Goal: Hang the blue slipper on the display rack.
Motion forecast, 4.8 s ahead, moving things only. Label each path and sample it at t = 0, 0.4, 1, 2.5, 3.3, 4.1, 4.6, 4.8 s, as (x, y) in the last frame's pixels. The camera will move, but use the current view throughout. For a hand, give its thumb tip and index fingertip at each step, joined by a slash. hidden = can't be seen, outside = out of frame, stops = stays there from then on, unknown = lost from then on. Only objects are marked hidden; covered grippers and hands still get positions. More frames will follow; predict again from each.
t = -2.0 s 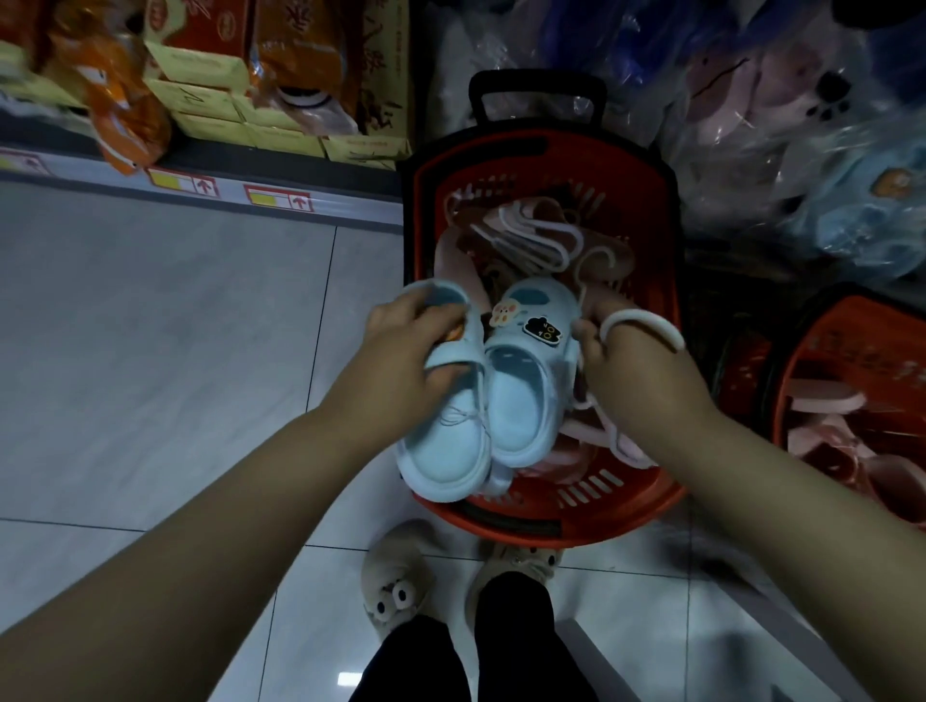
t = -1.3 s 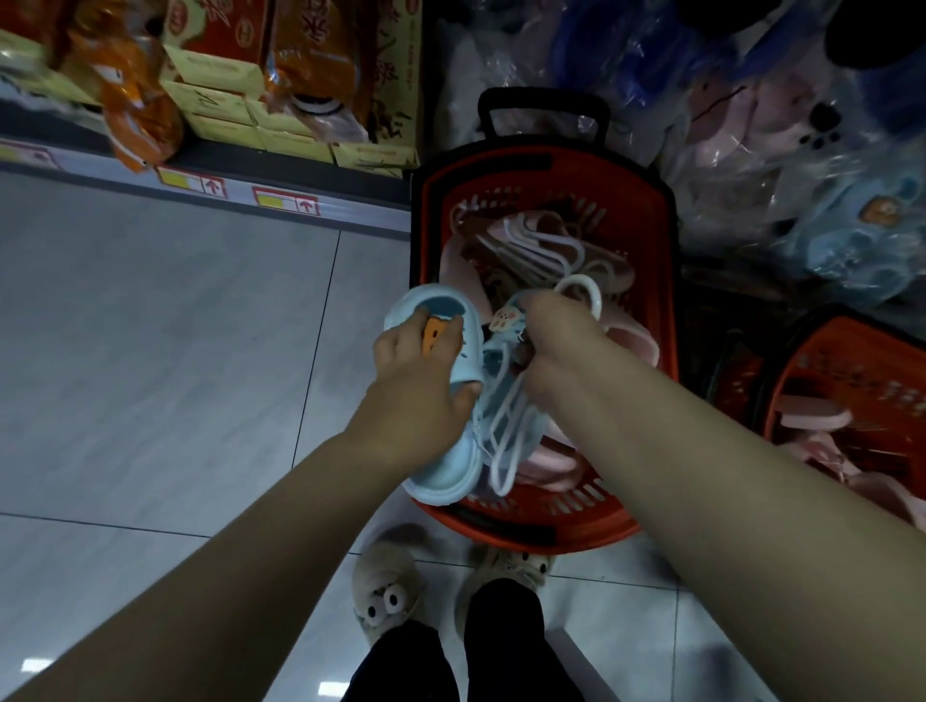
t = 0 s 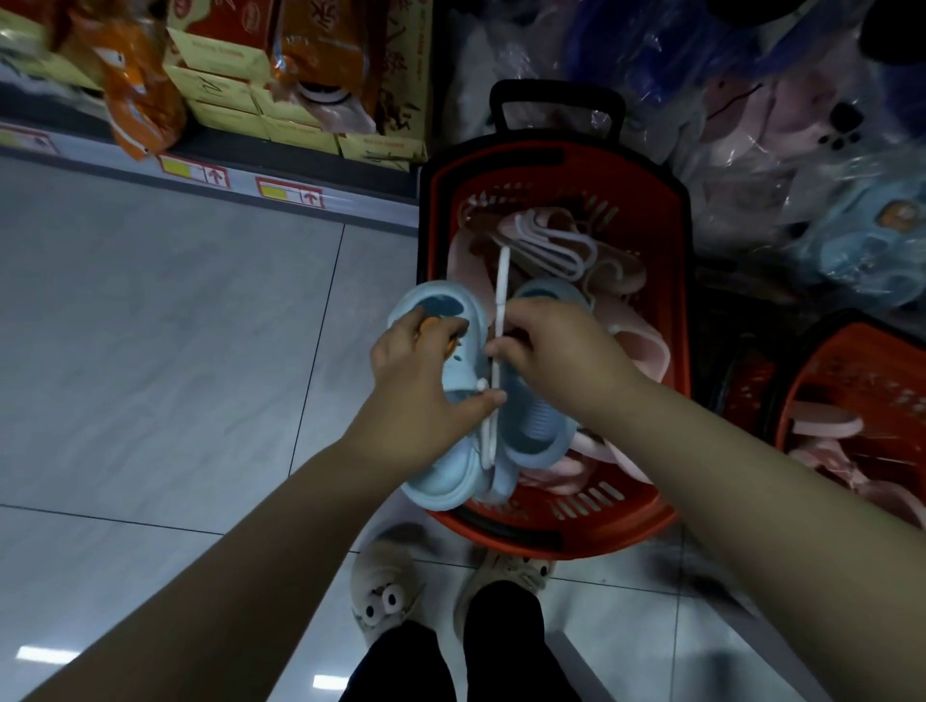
blue slipper with bear charm: (440, 394) (443, 397) (459, 404) (383, 394) hidden hidden hidden hidden
blue slipper with bunny and cat charms: (537, 391) (537, 391) (537, 391) (523, 374) hidden hidden hidden hidden
white plastic slipper hanger: (496, 362) (506, 390) (505, 390) (438, 317) hidden hidden hidden hidden
left hand: (496, 392)/(463, 317) (493, 376)/(457, 306) (513, 422)/(469, 310) (447, 395)/(422, 319) unknown
right hand: (483, 336)/(495, 342) (483, 349)/(519, 363) (482, 346)/(513, 363) (537, 384)/(530, 278) unknown

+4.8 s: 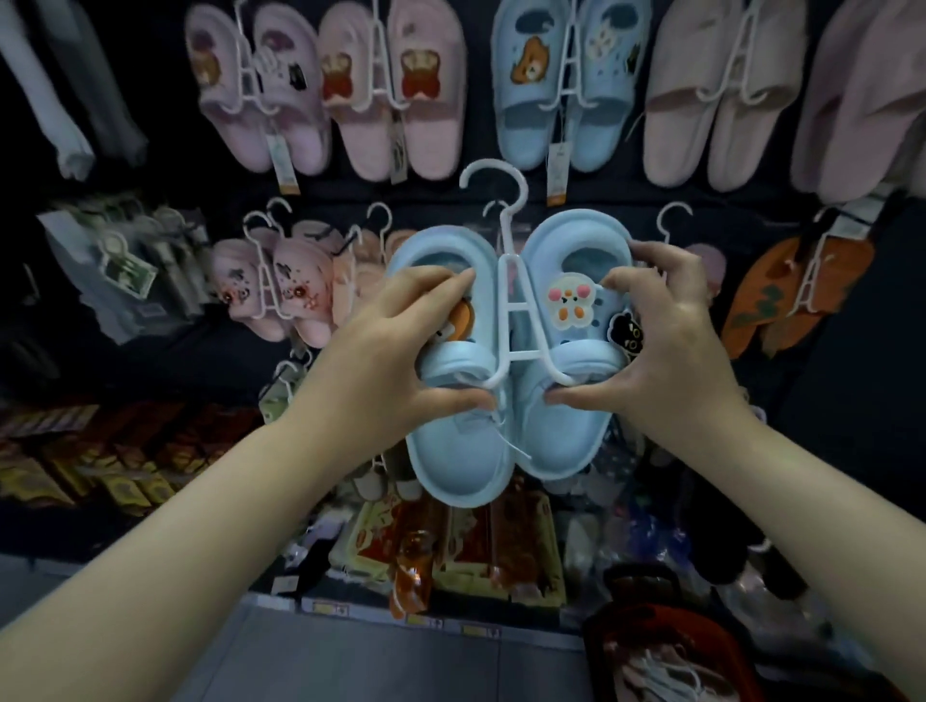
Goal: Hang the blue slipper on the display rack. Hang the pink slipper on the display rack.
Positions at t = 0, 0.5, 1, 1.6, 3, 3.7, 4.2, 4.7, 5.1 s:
blue slipper with bear charm: (454, 363) (357, 169) (419, 56) (534, 65) (534, 37) (563, 123) hidden hidden hidden
blue slipper with bunny and cat charms: (573, 344) (461, 174) (520, 77) (610, 100) (610, 52) (656, 126) hidden hidden hidden
white plastic slipper hanger: (514, 282) (400, 99) outside (594, 29) (579, 7) (613, 101) hidden hidden hidden
left hand: (502, 401)/(467, 274) (413, 197)/(398, 105) (477, 77)/outside (554, 136)/(571, 54) (559, 105)/(563, 58) (618, 374)/(622, 328) (806, 551)/(795, 496) (716, 591)/(710, 557) (688, 628)/(677, 610)
right hand: (543, 397)/(593, 284) (450, 215)/(512, 120) (509, 91)/(571, 11) (589, 141)/(653, 81) (616, 100)/(636, 65) (658, 389)/(670, 341) (839, 583)/(828, 530) (753, 625)/(751, 599) (717, 651)/(710, 642)

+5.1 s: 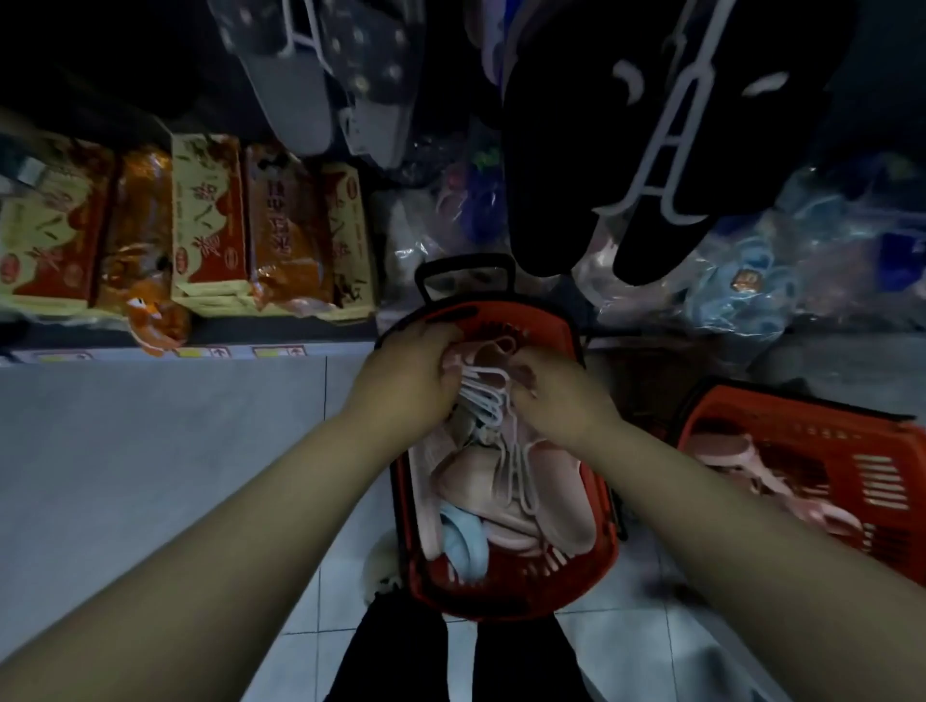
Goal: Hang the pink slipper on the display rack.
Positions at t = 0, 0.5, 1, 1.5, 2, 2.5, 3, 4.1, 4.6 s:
pink ribbed slipper: (425, 485) (425, 485) (425, 485) (425, 485) (427, 452) (444, 480) (443, 511) (452, 507) (469, 523)
white plastic slipper hanger: (483, 391) (483, 391) (491, 376) (474, 430) (507, 467) (514, 452) (514, 482) (485, 475) (489, 483)
left hand: (456, 363)/(456, 331) (462, 428)/(460, 436) (468, 429)/(464, 408) (461, 449)/(473, 461) (450, 475)/(419, 436) (432, 511)/(419, 472) (434, 538)/(420, 515) (462, 533)/(408, 473) (492, 534)/(466, 455)
right hand: (510, 377)/(509, 362) (492, 380)/(492, 367) (547, 376)/(536, 374) (513, 475)/(507, 482) (522, 478)/(517, 487) (526, 465)/(516, 474) (528, 481)/(539, 510) (503, 473)/(502, 496) (518, 469)/(508, 488)

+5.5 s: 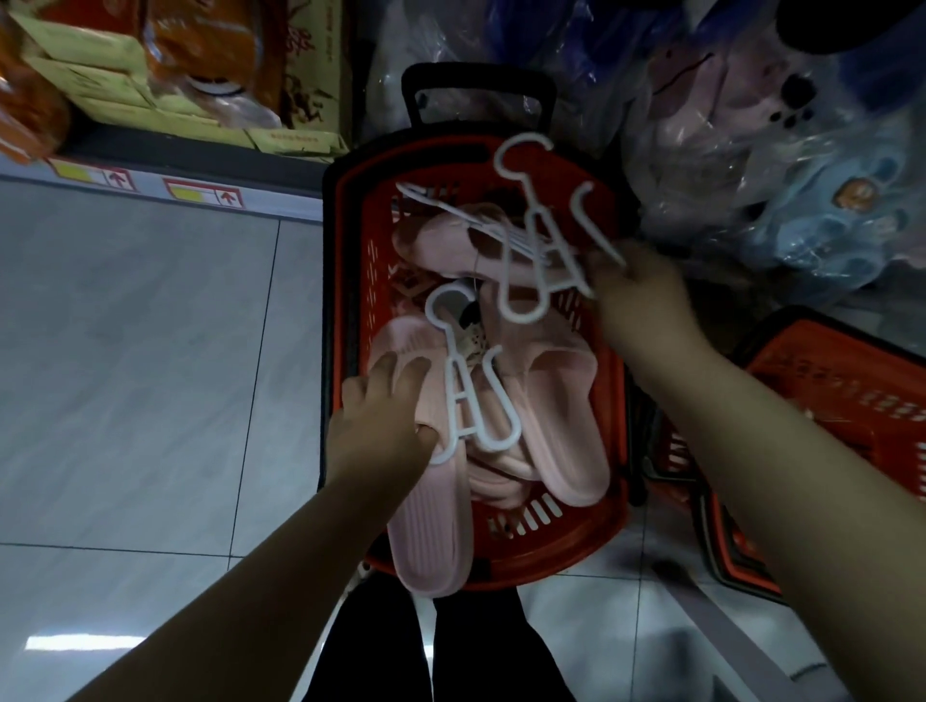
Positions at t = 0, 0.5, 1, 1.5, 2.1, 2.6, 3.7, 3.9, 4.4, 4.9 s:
pink ribbed slipper: (421, 453) (422, 453) (424, 498) (410, 505) (398, 487) (416, 462) hidden hidden hidden hidden
pink ribbed slipper: (550, 394) (547, 397) (553, 436) (525, 466) (536, 494) (533, 479) hidden hidden hidden hidden
white plastic slipper hanger: (460, 376) (463, 375) (472, 417) (459, 431) (463, 424) (473, 399) hidden hidden hidden hidden
thin white slipper hanger: (541, 232) (406, 285) stops
left hand: (426, 417)/(420, 345) (451, 440)/(451, 356) (465, 513)/(459, 431) (457, 541)/(443, 448) (451, 504)/(445, 418) (469, 477)/(425, 355) unknown
right hand: (592, 250)/(575, 261) (547, 363)/(560, 321) (567, 388)/(580, 315) (546, 406)/(543, 342) (564, 468)/(532, 443) (493, 473)/(513, 356) unknown

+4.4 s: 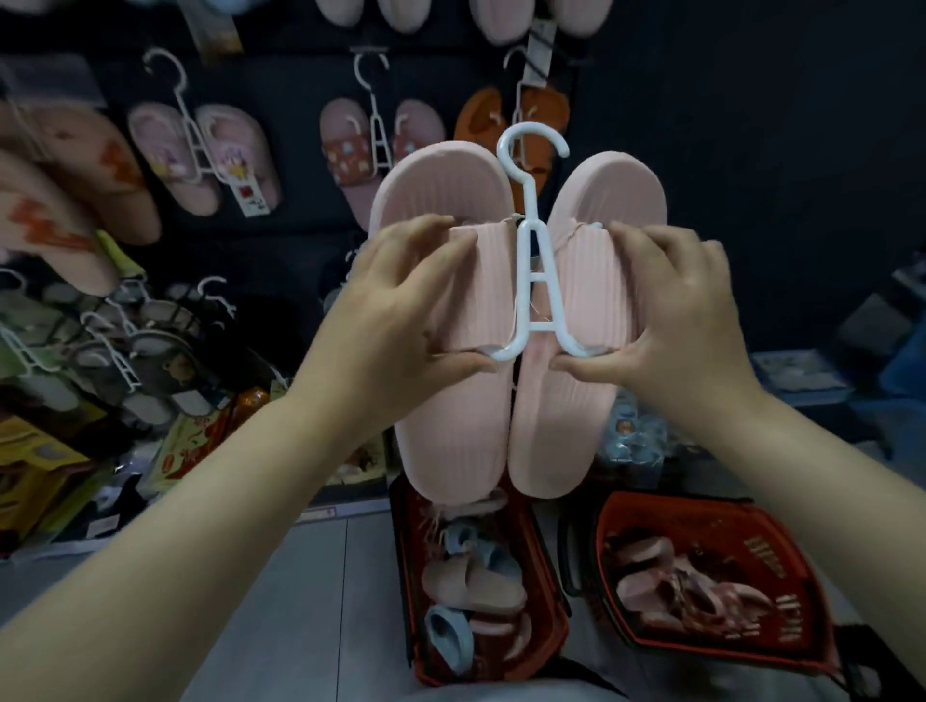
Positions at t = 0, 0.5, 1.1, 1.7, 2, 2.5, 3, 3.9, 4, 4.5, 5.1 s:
pink ribbed slipper: (449, 321) (522, 138) outside outside outside outside outside outside hidden hidden hidden
pink ribbed slipper: (582, 327) (721, 115) outside outside outside outside outside outside hidden hidden hidden
white plastic slipper hanger: (534, 249) outside outside outside outside outside outside hidden hidden hidden hidden
left hand: (491, 360)/(459, 233) (648, 134)/outside outside outside outside outside outside (451, 248)/(460, 241) (458, 293)/(468, 283) (465, 423)/(467, 414) (447, 542)/(449, 535)
right hand: (550, 360)/(610, 227) (683, 154)/outside outside outside outside outside outside (482, 284)/(485, 278) (484, 325)/(486, 317) (484, 455)/(486, 451) (475, 550)/(476, 548)

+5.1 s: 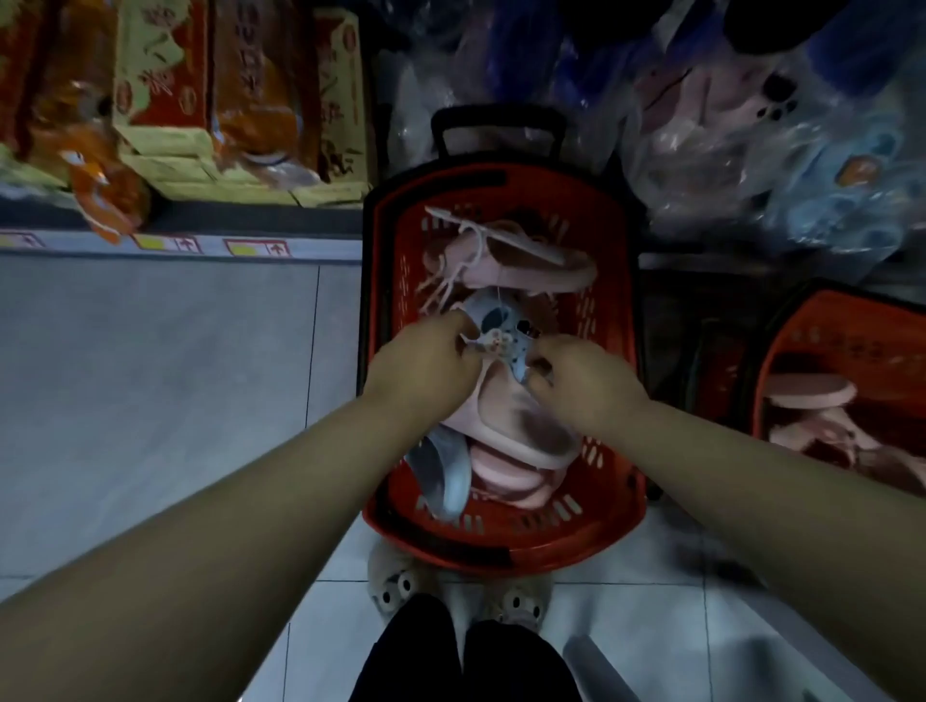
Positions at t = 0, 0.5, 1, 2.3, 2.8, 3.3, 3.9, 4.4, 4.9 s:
thin white slipper hanger: (451, 269) (451, 269) (451, 269) (448, 342) (459, 338) (470, 277) stops
small pale pink slipper: (499, 417) (471, 439) (478, 439) (470, 469) (477, 468) (476, 466) (476, 467) (464, 451) (446, 435)
small pale pink slipper: (514, 263) (514, 263) (490, 268) (542, 377) stops
white plastic slipper hanger: (499, 237) (499, 237) (508, 242) (593, 417) (593, 417) (593, 417) (613, 448) (504, 434) (497, 427)
left hand: (470, 340)/(476, 324) (485, 385)/(443, 345) (481, 415)/(443, 359) (480, 439)/(452, 372) (483, 434)/(459, 373) (483, 437)/(458, 374) (492, 435)/(457, 375) (488, 432)/(472, 366) (481, 421)/(451, 350)
right hand: (527, 362)/(528, 356) (500, 417)/(497, 407) (519, 289)/(505, 265) (478, 298)/(487, 293) (494, 361)/(487, 355) (528, 274)/(515, 257) (637, 400)/(634, 366) (498, 380)/(489, 360) (494, 402)/(482, 375)

